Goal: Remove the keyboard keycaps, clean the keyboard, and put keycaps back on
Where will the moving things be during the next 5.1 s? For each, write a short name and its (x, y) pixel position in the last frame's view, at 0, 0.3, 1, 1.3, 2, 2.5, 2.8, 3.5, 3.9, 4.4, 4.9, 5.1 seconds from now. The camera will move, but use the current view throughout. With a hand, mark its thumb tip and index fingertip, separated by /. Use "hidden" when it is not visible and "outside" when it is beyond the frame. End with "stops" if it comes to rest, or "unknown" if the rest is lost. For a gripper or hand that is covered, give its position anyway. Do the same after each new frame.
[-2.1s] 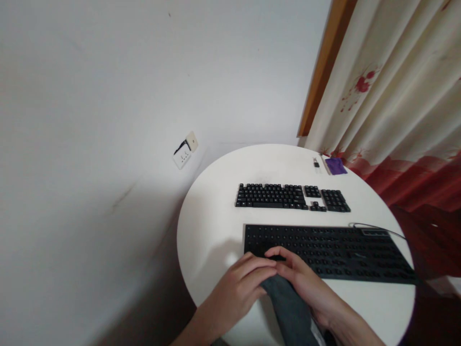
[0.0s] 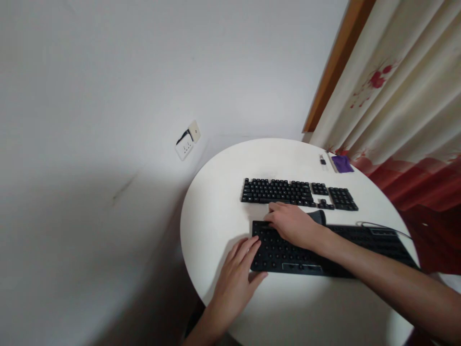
dark gray cleaning cloth with yellow underside: (312, 217) (305, 222) (331, 238) (397, 244) (353, 259) (457, 288) (460, 287) (452, 269) (367, 249) (337, 235) (346, 226) (347, 220)
left hand: (262, 271)/(263, 242) (261, 271)/(262, 243) (259, 265)/(262, 240) (259, 264)/(261, 239) (260, 274)/(264, 248) (262, 277)/(265, 250) (263, 277)/(265, 250) (262, 278)/(263, 250) (262, 279)/(264, 251) (261, 282)/(263, 252) stops
right hand: (269, 223)/(266, 227) (268, 230)/(265, 234) (292, 230)/(283, 227) (342, 232)/(335, 228) (306, 243)/(301, 242) (373, 240)/(366, 236) (367, 233)/(361, 230) (370, 230)/(365, 230) (315, 232)/(310, 232) (291, 233)/(288, 233) (305, 231)/(303, 233) (295, 224)/(292, 225)

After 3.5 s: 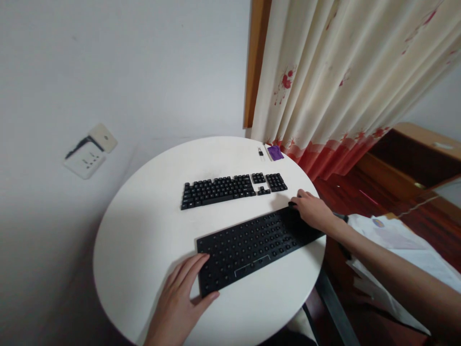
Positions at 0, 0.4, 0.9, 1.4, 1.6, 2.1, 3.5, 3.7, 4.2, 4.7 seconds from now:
dark gray cleaning cloth with yellow underside: (337, 217) (291, 222) (270, 218) (276, 208) (275, 203) (277, 206) (278, 199) (261, 203) (253, 207) (288, 197)
right hand: (294, 205)/(293, 206) (254, 221)/(252, 222) (234, 229)/(232, 230) (246, 223)/(246, 226) (236, 219)/(234, 221) (243, 223)/(243, 223) (247, 219)/(249, 221) (228, 226)/(231, 227) (219, 232)/(220, 231) (256, 218)/(256, 219)

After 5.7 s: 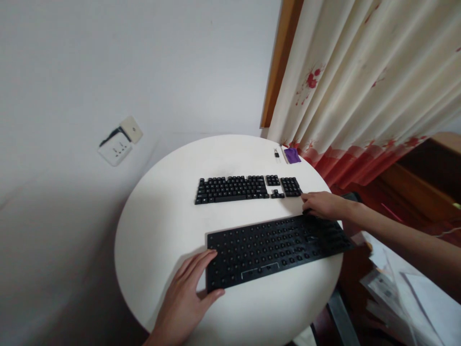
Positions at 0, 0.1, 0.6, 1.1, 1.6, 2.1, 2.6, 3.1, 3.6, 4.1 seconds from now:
dark gray cleaning cloth with yellow underside: (347, 199) (348, 199) (310, 204) (255, 206) (256, 222) (281, 201) (272, 196) (267, 195) (267, 195) (256, 228)
left hand: (215, 283)/(216, 254) (215, 283)/(216, 255) (215, 285)/(218, 255) (218, 292)/(218, 255) (218, 292)/(218, 256) (218, 294)/(218, 256) (219, 295)/(219, 257) (220, 293)/(219, 256) (220, 293)/(219, 256) (214, 286)/(215, 262)
right hand: (310, 211)/(308, 215) (310, 212)/(308, 215) (277, 221)/(276, 225) (221, 234)/(223, 232) (256, 223)/(258, 224) (250, 224)/(253, 228) (255, 227)/(250, 229) (253, 228)/(248, 231) (253, 228)/(248, 231) (204, 227)/(210, 225)

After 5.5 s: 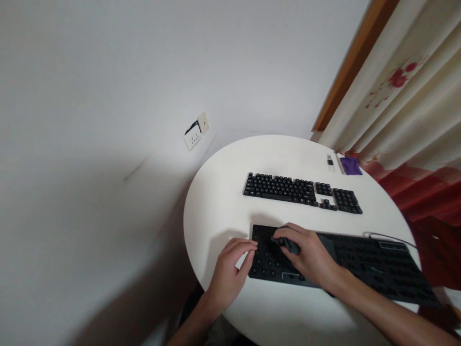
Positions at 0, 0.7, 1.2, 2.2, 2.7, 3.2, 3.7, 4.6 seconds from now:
dark gray cleaning cloth with yellow underside: (292, 248) (310, 217) (323, 221) (328, 220) (416, 234) (435, 238) (449, 248) (460, 252)
left hand: (253, 253)/(260, 252) (258, 267)/(264, 257) (258, 266)/(264, 257) stops
right hand: (283, 247)/(271, 243) (278, 234)/(271, 237) (293, 237)/(281, 238) (302, 237)/(290, 239) (383, 249)/(355, 245) (399, 251)/(371, 246) (394, 251)/(375, 246) (404, 253)/(382, 245)

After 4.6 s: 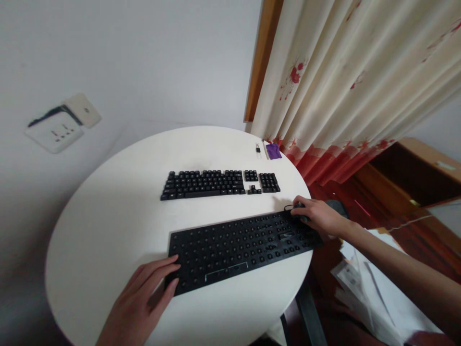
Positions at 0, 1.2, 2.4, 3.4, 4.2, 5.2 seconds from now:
dark gray cleaning cloth with yellow underside: (331, 208) (325, 223) (343, 210) (243, 217) (243, 227) (276, 228)
left hand: (177, 283)/(178, 267) (176, 283)/(179, 266) (178, 284)/(179, 267) (175, 293)/(186, 280) stops
right hand: (305, 219)/(293, 218) (311, 215)/(306, 214) (305, 216)/(303, 218) (209, 238)/(207, 241) (208, 253)/(204, 252) (244, 245)/(239, 246)

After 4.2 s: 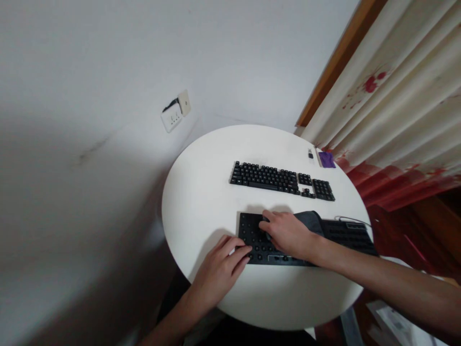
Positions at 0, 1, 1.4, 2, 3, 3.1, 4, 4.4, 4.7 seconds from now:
dark gray cleaning cloth with yellow underside: (306, 221) (337, 230) (389, 243) (441, 259) (442, 268) (437, 269) (354, 257) (310, 257) (285, 250)
left hand: (246, 258)/(254, 250) (246, 255)/(254, 248) (246, 254)/(252, 247) (247, 254)/(250, 244) (247, 255)/(249, 245) (248, 255)/(250, 245) (246, 255)/(252, 247) (245, 257)/(245, 256) (238, 257)/(230, 263)
right hand: (270, 234)/(266, 232) (301, 238)/(296, 237) (342, 239)/(334, 239) (380, 240)/(370, 236) (377, 247)/(369, 245) (374, 246)/(365, 244) (308, 244)/(303, 243) (268, 244)/(263, 241) (242, 246)/(240, 245)

